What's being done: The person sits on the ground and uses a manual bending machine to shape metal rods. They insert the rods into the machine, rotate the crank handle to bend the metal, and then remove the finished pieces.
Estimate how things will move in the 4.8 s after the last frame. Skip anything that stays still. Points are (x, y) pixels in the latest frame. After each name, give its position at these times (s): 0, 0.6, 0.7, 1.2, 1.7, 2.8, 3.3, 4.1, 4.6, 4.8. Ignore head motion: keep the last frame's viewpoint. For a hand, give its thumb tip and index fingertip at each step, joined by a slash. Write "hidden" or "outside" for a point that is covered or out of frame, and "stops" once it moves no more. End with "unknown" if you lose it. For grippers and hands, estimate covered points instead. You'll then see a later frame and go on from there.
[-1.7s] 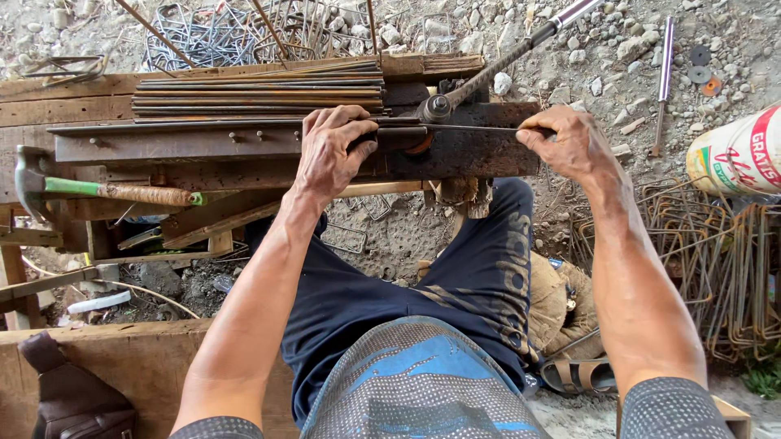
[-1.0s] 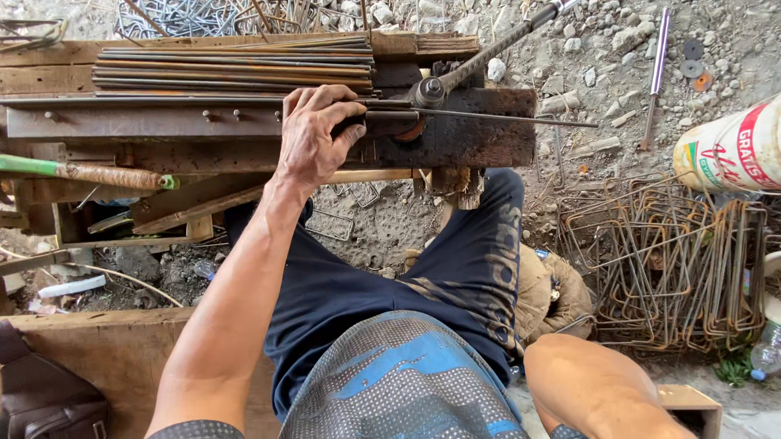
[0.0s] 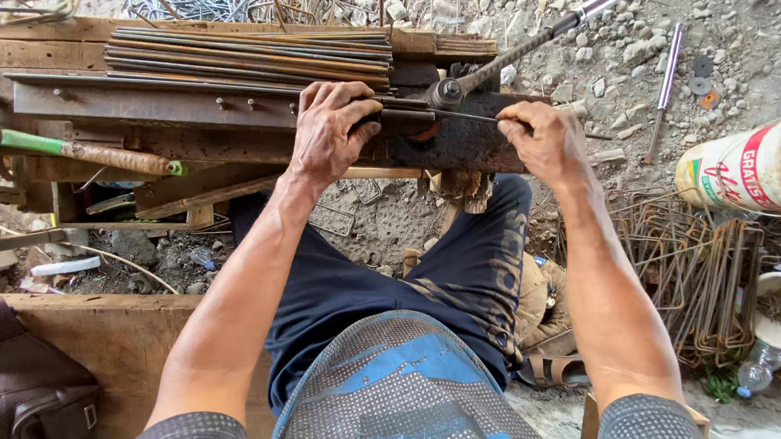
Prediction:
thin steel rod: (478, 117) (474, 115) (475, 114) (484, 111) (485, 118) (442, 177) (424, 185) (431, 174) (425, 155) (380, 163)
bender lever with chrome handle: (564, 26) (564, 26) (564, 26) (573, 33) (581, 47) (606, 172) (587, 231) (599, 185) stops
left hand: (382, 126)/(380, 104) (381, 126)/(380, 106) (382, 123)/(380, 105) (380, 119)/(378, 103) (379, 120)/(377, 103) (460, 236)/(469, 233) (418, 248)/(430, 243) (437, 272)/(443, 248) (432, 269)/(434, 246) (401, 304)/(398, 287)
right hand: (503, 124)/(502, 116) (508, 107)/(505, 113) (522, 88)/(521, 89) (562, 45)/(565, 32) (571, 60)/(600, 55) (589, 174)/(620, 180) (576, 234)/(585, 245) (582, 193)/(599, 194) (584, 185)/(604, 183) (583, 185)/(603, 195)

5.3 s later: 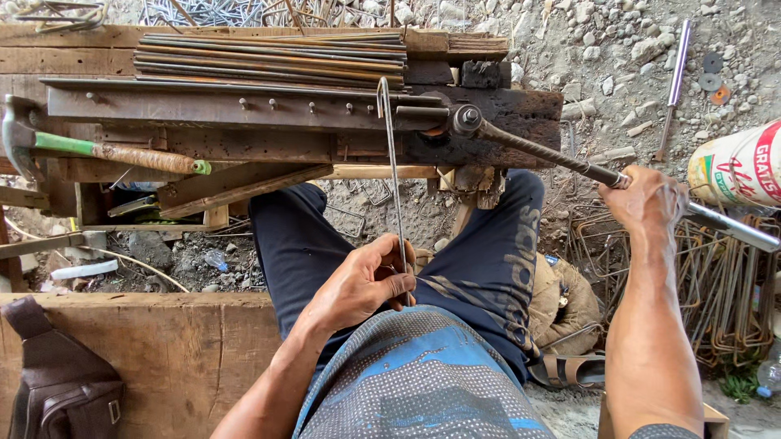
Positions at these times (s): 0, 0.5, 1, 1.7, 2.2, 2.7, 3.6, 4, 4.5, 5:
thin steel rod: (392, 159) (406, 149) (415, 138) (459, 153) (455, 110) (461, 110) (460, 109) (460, 110) (457, 108) (463, 115)
bender lever with chrome handle: (610, 178) (608, 176) (625, 100) (653, 23) (653, 23) (653, 23) (653, 23) (589, 4) (587, 9) (597, 35)
left hand: (415, 280)/(412, 273) (429, 281)/(425, 268) (444, 261)/(440, 239) (396, 191)/(396, 158) (396, 154)/(393, 123) (398, 150)/(395, 119) (410, 174)/(398, 106) (407, 173)/(397, 107) stops
right hand: (596, 184)/(622, 194) (557, 179)/(568, 155) (452, 209)/(450, 201) (512, 162)/(507, 164) (498, 116)/(496, 119) (492, 116)/(491, 120) (495, 113)/(493, 112) (538, 68)/(538, 31) (575, 44)/(594, 36) (592, 58)/(604, 52)

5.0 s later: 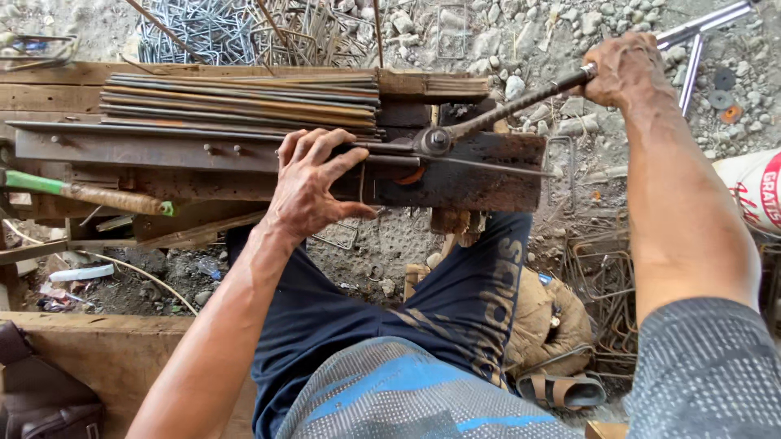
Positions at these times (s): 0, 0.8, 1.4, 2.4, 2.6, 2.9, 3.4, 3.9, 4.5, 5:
thin steel rod: (434, 159) (426, 184) (427, 176) (422, 180) (421, 177) (422, 180) (432, 202) (425, 185) stops
bender lever with chrome handle: (580, 77) (601, 195) (608, 234) (584, 254) (569, 275) (583, 250) (585, 241) (586, 241) (589, 231) (583, 245)
left hand: (372, 215)/(364, 149) (375, 227)/(366, 188) (443, 235)/(451, 237) (418, 247)/(429, 246) (414, 244)/(426, 241) (424, 236)/(435, 231) (338, 264)/(362, 240) (318, 209)/(343, 196) (313, 190)/(348, 181) (318, 210)/(350, 196)
right hand: (586, 82)/(599, 77) (577, 170)/(618, 185) (579, 206)/(616, 222) (572, 243)/(594, 249) (564, 261)/(583, 279) (574, 237)/(597, 256) (576, 228)/(598, 244) (575, 229)/(597, 243) (578, 224)/(600, 239) (573, 241)/(597, 256)

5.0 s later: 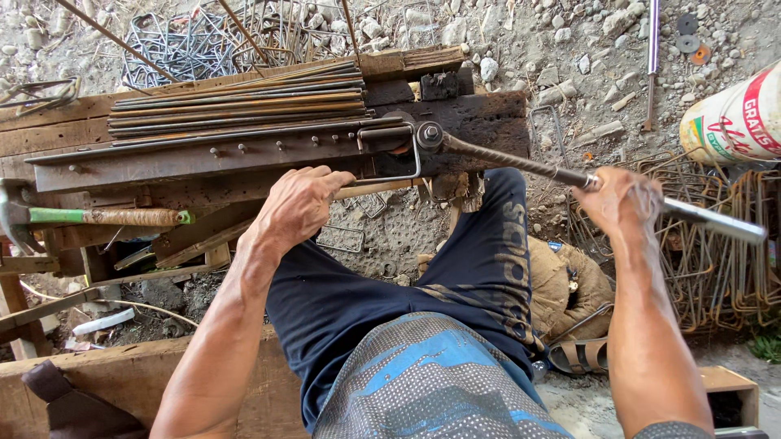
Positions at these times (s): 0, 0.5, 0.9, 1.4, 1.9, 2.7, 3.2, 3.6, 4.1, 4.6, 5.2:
thin steel rod: (416, 155) (417, 157) (416, 155) (416, 156) (399, 146) (356, 120) (368, 123) (392, 127) (416, 146) stops
bender lever with chrome handle: (577, 179) (576, 198) (574, 210) (574, 190) (580, 181) (583, 178) (570, 70) stops
left hand: (325, 192)/(352, 176) (327, 196)/(338, 197) (334, 191)/(336, 199) (317, 201)/(335, 186) (313, 159)/(323, 149) (358, 197)/(366, 187) (417, 203)/(416, 193) (415, 214)/(408, 198) (371, 173)/(354, 143) (370, 156)/(358, 139) (367, 188)/(357, 175)
right hand: (569, 188)/(595, 197) (567, 201)/(586, 208) (575, 212)/(587, 224) (570, 196)/(589, 200) (573, 184)/(592, 189) (562, 186)/(577, 153) (412, 229)/(409, 220) (453, 207)/(447, 215) (440, 230)/(435, 215) (429, 204)/(421, 204) (499, 100)/(495, 59)

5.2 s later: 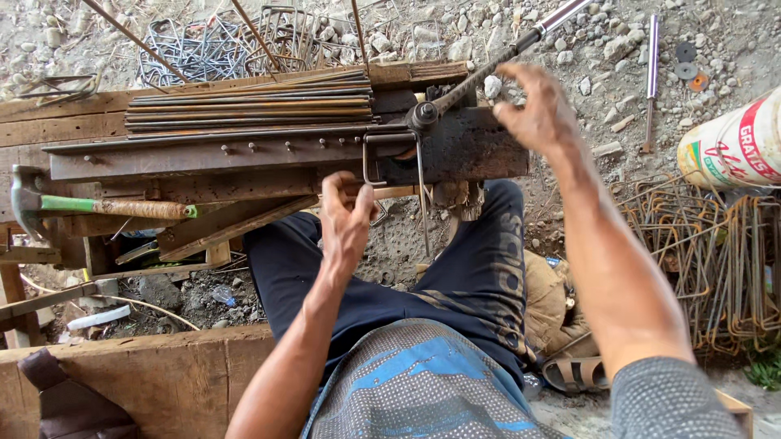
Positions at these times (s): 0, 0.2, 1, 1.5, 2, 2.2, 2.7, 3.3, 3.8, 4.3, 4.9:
thin steel rod: (419, 151) (419, 151) (418, 153) (415, 160) (417, 158) (416, 155) (418, 150) (354, 158) (350, 154) (370, 150) (411, 151)
bender lever with chrome handle: (528, 39) (523, 44) (569, 190) (560, 221) (567, 205) (569, 197) (572, 187) (567, 196) (561, 196) (547, 104) (547, 104)
left hand: (369, 190)/(360, 178) (410, 208)/(416, 200) (417, 203)/(429, 210) (410, 200)/(425, 209) (415, 213)/(422, 213) (418, 227)/(425, 222) (427, 191)/(438, 185) (393, 246)/(395, 241) (392, 247)/(392, 244) (410, 251)/(406, 240) (376, 232)/(377, 224)
right hand: (499, 112)/(496, 73) (536, 81)/(501, 36) (557, 194)/(581, 214) (562, 223)/(574, 241) (565, 208)/(577, 220) (561, 199)/(582, 213) (564, 188)/(579, 202) (560, 193)/(576, 203) (558, 193)/(578, 204) (472, 209)/(473, 194) (418, 221)/(425, 224)

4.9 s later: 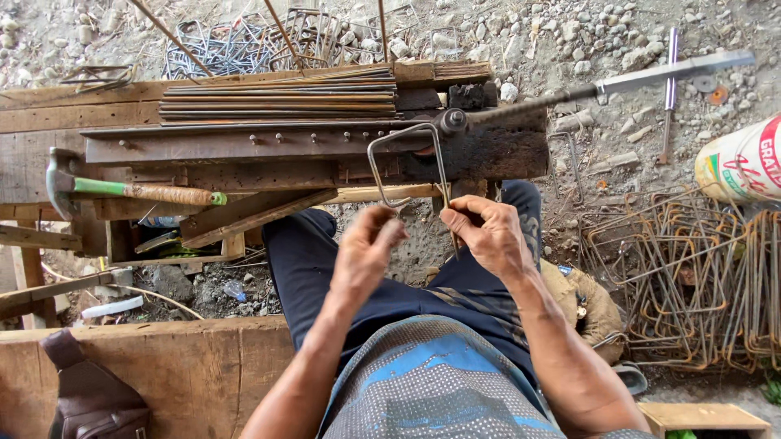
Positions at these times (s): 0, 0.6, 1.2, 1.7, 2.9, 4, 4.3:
thin steel rod: (436, 141) (424, 164) (430, 168) (420, 141) (413, 127) stops
bender lever with chrome handle: (591, 90) (591, 90) (591, 90) (591, 90) (591, 90) (562, 43) (568, 47)
left hand: (399, 219)/(400, 212) (361, 167)/(390, 162) (387, 219)/(388, 194) (397, 197)/(400, 190) (426, 181)/(433, 161) (434, 183)/(422, 175) (428, 176)/(427, 187)
right hand: (440, 211)/(446, 215) (453, 221)/(444, 228) (478, 194)/(472, 207) (480, 150)/(475, 154) (465, 112)/(468, 121) (560, 60)/(562, 54) (571, 70)/(564, 52)

